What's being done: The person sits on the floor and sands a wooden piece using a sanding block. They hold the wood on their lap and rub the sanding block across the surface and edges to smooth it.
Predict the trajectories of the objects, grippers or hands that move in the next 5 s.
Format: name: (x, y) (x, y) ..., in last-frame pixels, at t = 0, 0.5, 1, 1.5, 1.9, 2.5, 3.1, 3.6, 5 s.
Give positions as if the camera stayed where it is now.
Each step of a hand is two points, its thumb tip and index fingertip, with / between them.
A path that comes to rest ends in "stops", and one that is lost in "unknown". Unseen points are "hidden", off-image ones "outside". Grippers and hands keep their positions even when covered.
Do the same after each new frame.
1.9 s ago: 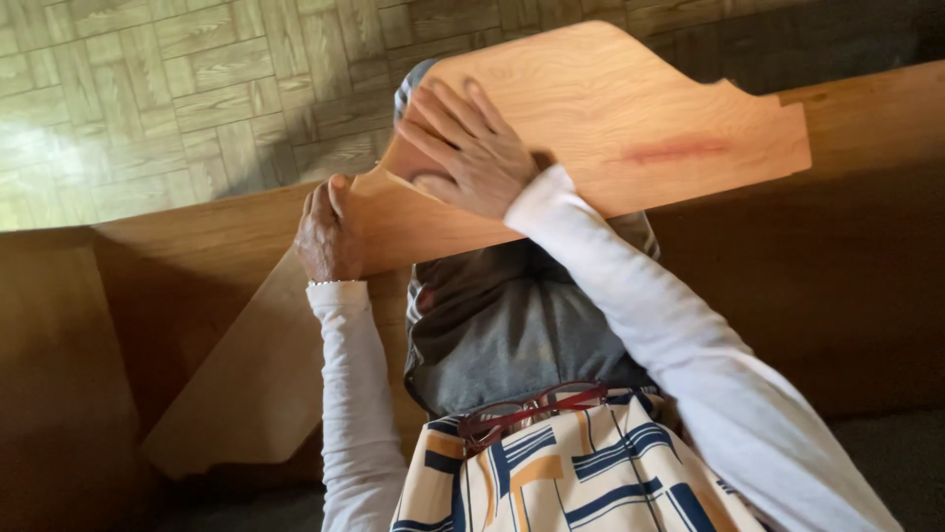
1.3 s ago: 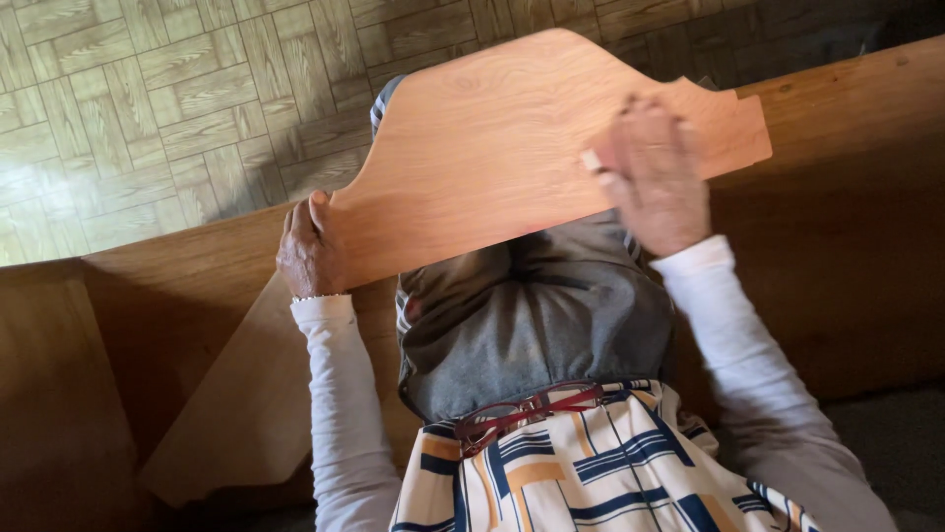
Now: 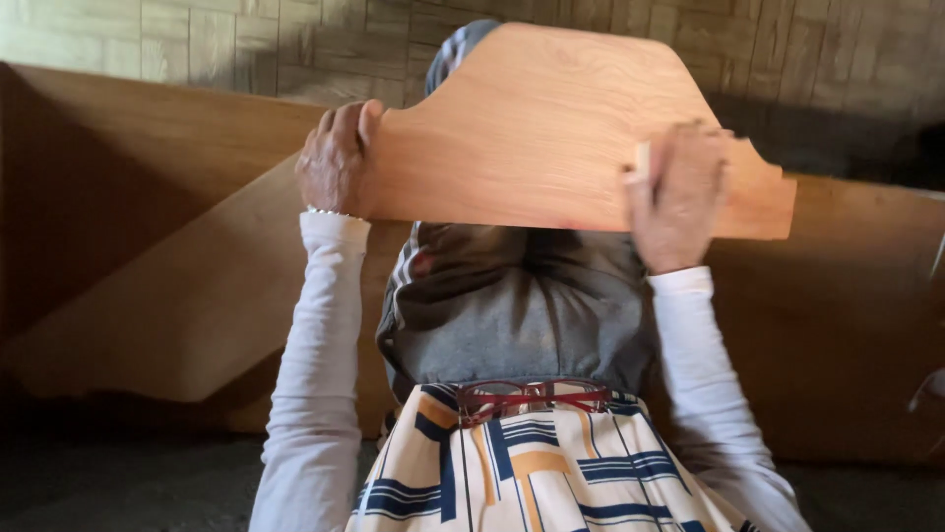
shaped wooden panel with red streak: (561, 136) (573, 136) (569, 133) (574, 136) (578, 136) (578, 140) (575, 134) (589, 139) (588, 144)
reddish sanding block: (682, 166) (473, 132) (714, 172) (731, 181) (700, 224) (429, 135) (761, 181) (473, 106) (609, 164)
left hand: (373, 112)/(372, 110) (375, 111)/(371, 116) (381, 110)/(376, 111) (379, 110)/(373, 114) (380, 111)/(373, 114) (367, 110)/(370, 121) (385, 110)/(381, 109) (381, 111)/(372, 111) (593, 134)/(598, 103)
right hand: (628, 169)/(685, 130) (441, 170)/(453, 102) (669, 193)/(713, 139) (673, 218)/(714, 156) (692, 244)/(676, 198) (406, 170)/(396, 129) (713, 185)/(753, 145) (437, 148)/(436, 90) (633, 151)/(640, 108)

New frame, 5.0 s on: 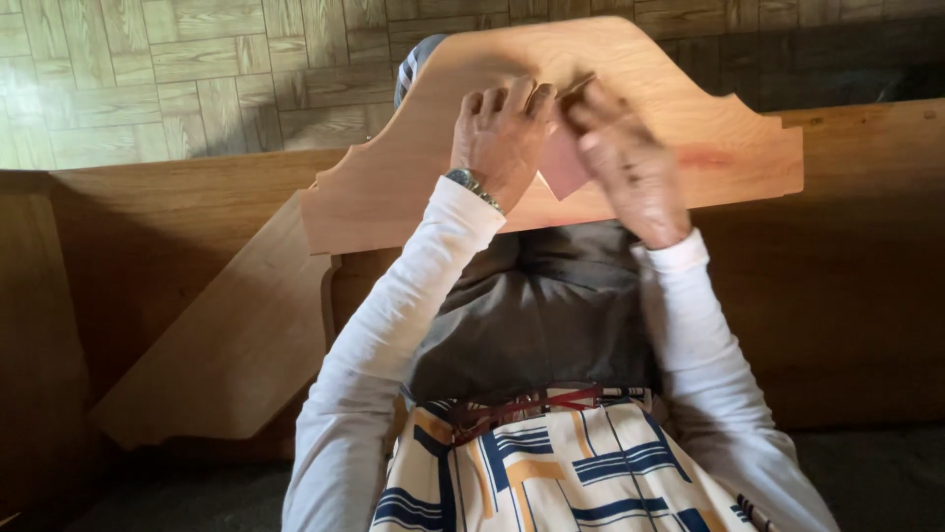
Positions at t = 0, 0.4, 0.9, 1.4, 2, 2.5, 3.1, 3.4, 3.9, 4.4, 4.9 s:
reddish sanding block: (569, 151) (592, 124) (578, 127) (753, 138) (673, 164) (598, 185) (747, 185) (566, 198) (754, 191) (576, 210) (802, 188)
left hand: (554, 121)/(548, 90) (529, 132)/(534, 103) (527, 130)/(542, 94) (527, 138)/(543, 98) (501, 127)/(522, 100) (506, 128)/(521, 101) (506, 128)/(523, 101) (501, 132)/(519, 103) (493, 123)/(519, 100) stops
right hand: (581, 137)/(580, 91) (481, 207)/(474, 175) (550, 183)/(567, 119) (704, 168)/(742, 126) (655, 207)/(655, 168) (558, 253)/(589, 177) (701, 214)/(723, 163) (530, 208)/(526, 199) (741, 203)/(715, 166) (582, 217)/(546, 201) (778, 191)/(767, 169)

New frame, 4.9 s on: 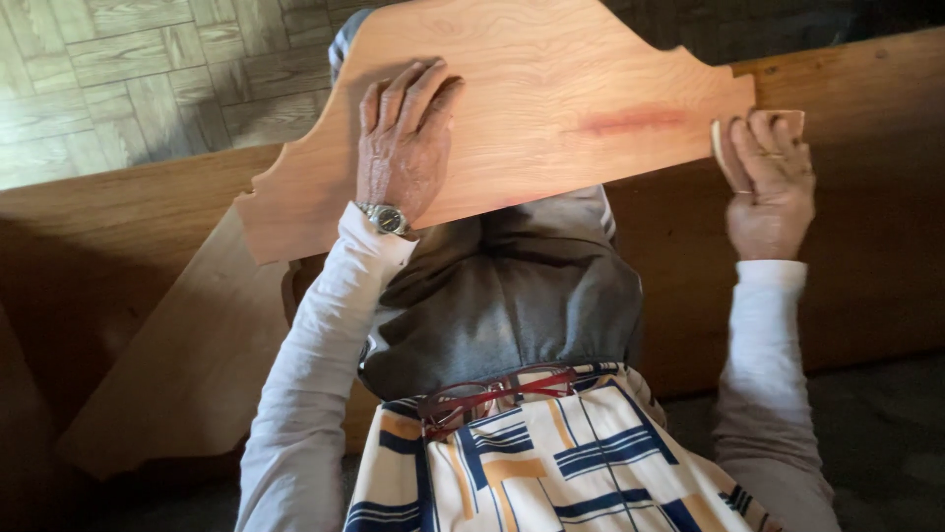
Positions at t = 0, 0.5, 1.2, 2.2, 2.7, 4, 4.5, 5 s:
shaped wooden panel with red streak: (499, 109) (508, 106) (510, 106) (517, 103) (521, 103) (505, 100) (507, 107) (491, 111)
reddish sanding block: (759, 148) (499, 198) (567, 158) (458, 199) (743, 112) (614, 117) (548, 183) (627, 153)
left hand: (440, 109)/(458, 82) (429, 113)/(450, 85) (354, 146)/(340, 97) (330, 154)/(315, 117) (325, 154)/(317, 122) (330, 153)/(316, 120) (331, 159)/(315, 125) (330, 158)/(309, 126)
right hand: (735, 153)/(722, 131) (518, 218)/(457, 199) (566, 183)/(527, 153) (468, 234)/(417, 214) (699, 123)/(707, 88) (584, 136)/(586, 99) (524, 209)/(507, 184) (599, 188)/(598, 162)

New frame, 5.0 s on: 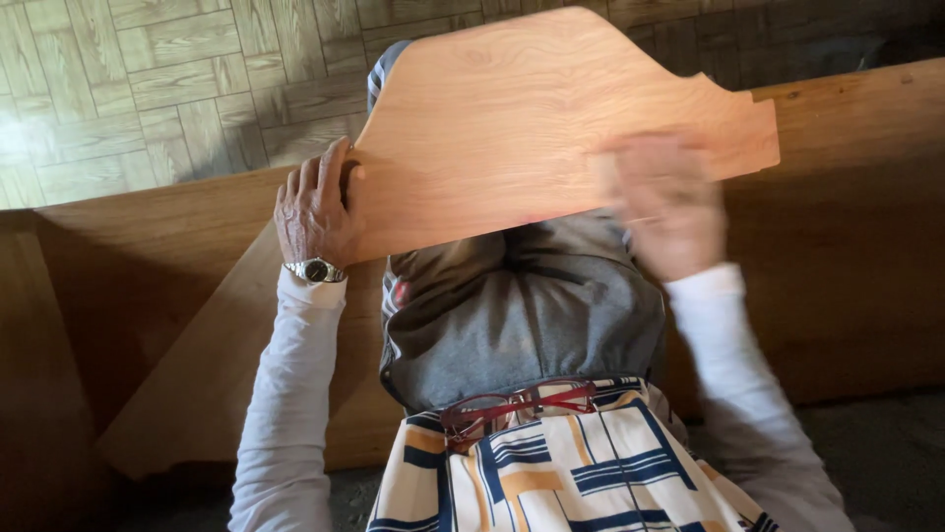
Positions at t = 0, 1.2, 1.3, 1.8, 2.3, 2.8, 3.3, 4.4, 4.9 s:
reddish sanding block: (650, 171) (454, 168) (452, 167) (769, 126) (433, 146) (711, 114) (482, 92) (397, 118) (589, 34)
left hand: (363, 172)/(345, 141) (364, 168)/(351, 140) (365, 168)/(351, 140) (365, 166)/(349, 140) (343, 164)/(308, 124) (333, 167)/(318, 155) (320, 182)/(320, 179) (320, 179)/(323, 177) (322, 178)/(325, 174)
right hand: (621, 205)/(620, 181) (463, 206)/(413, 167) (458, 205)/(417, 166) (718, 142)/(745, 101) (418, 174)/(403, 145) (650, 132)/(670, 96) (473, 121)/(449, 112) (381, 146)/(362, 115) (571, 47)/(557, 19)

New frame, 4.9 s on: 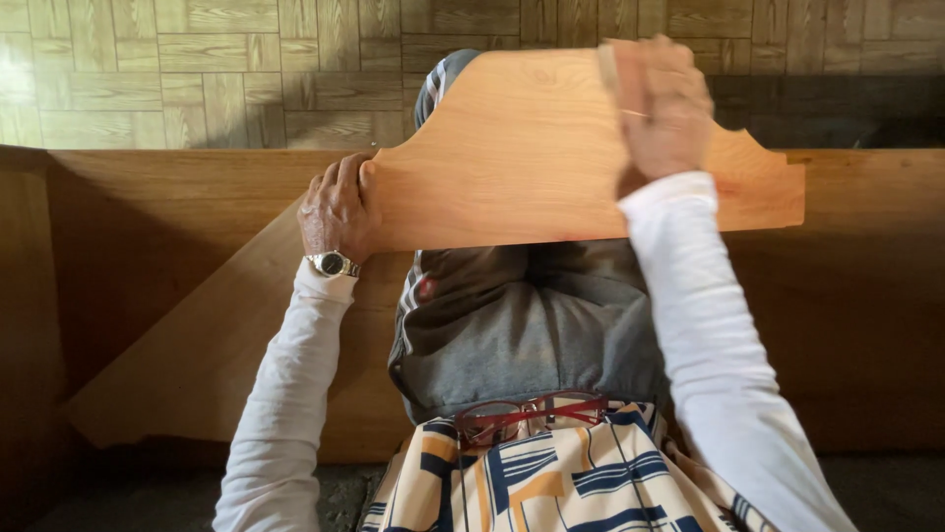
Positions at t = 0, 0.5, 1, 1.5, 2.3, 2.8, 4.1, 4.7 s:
reddish sanding block: (644, 74) (476, 120) (683, 150) (576, 129) (754, 168) (476, 115) (416, 150) (761, 195)
left hand: (366, 167)/(367, 164) (365, 167)/(365, 166) (372, 168)/(372, 164) (367, 164)/(367, 156) (343, 162)/(337, 147) (347, 157)/(349, 167) (339, 159)/(334, 157) (348, 158)/(347, 165)
right hand: (625, 83)/(617, 55) (456, 153)/(440, 126) (656, 163)/(661, 133) (558, 145)/(594, 102) (707, 180)/(719, 152) (460, 142)/(448, 120) (396, 196)/(375, 157) (715, 218)/(729, 173)

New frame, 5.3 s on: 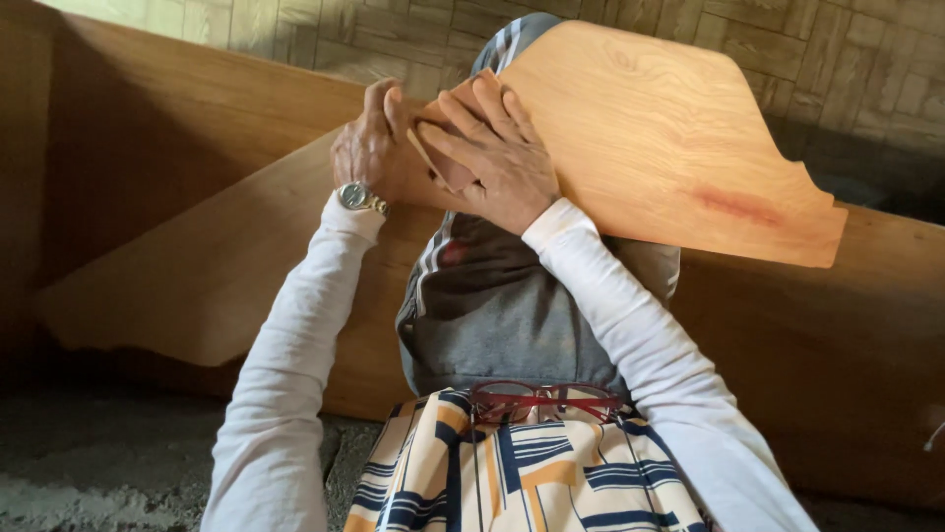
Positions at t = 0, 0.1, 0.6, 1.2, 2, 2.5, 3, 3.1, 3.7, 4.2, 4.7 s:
shaped wooden panel with red streak: (623, 142) (625, 145) (623, 140) (620, 146) (609, 140) (605, 143) (615, 139) (612, 137) (606, 138) (614, 137) (598, 138)
reddish sanding block: (464, 133) (490, 157) (798, 242) (443, 164) (680, 245) (398, 172) (619, 238) (687, 254) (500, 174) (446, 166) (680, 246)
left hand: (397, 99)/(399, 93) (393, 99)/(397, 89) (394, 100)/(397, 100) (410, 165)/(375, 114) (354, 166)/(368, 157) (334, 144)/(370, 151) (352, 152)/(364, 147) (345, 153)/(363, 149) (339, 152)/(368, 167) (337, 166)/(368, 175) (337, 161)/(371, 192)
right hand: (439, 172)/(425, 131) (470, 183)/(450, 150) (742, 256)/(765, 215) (413, 204)/(393, 171) (638, 267)/(643, 232) (378, 216)/(356, 182) (582, 261)/(573, 233) (649, 264)/(650, 245) (473, 204)/(457, 177) (423, 202)/(400, 169) (642, 262)/(637, 228)

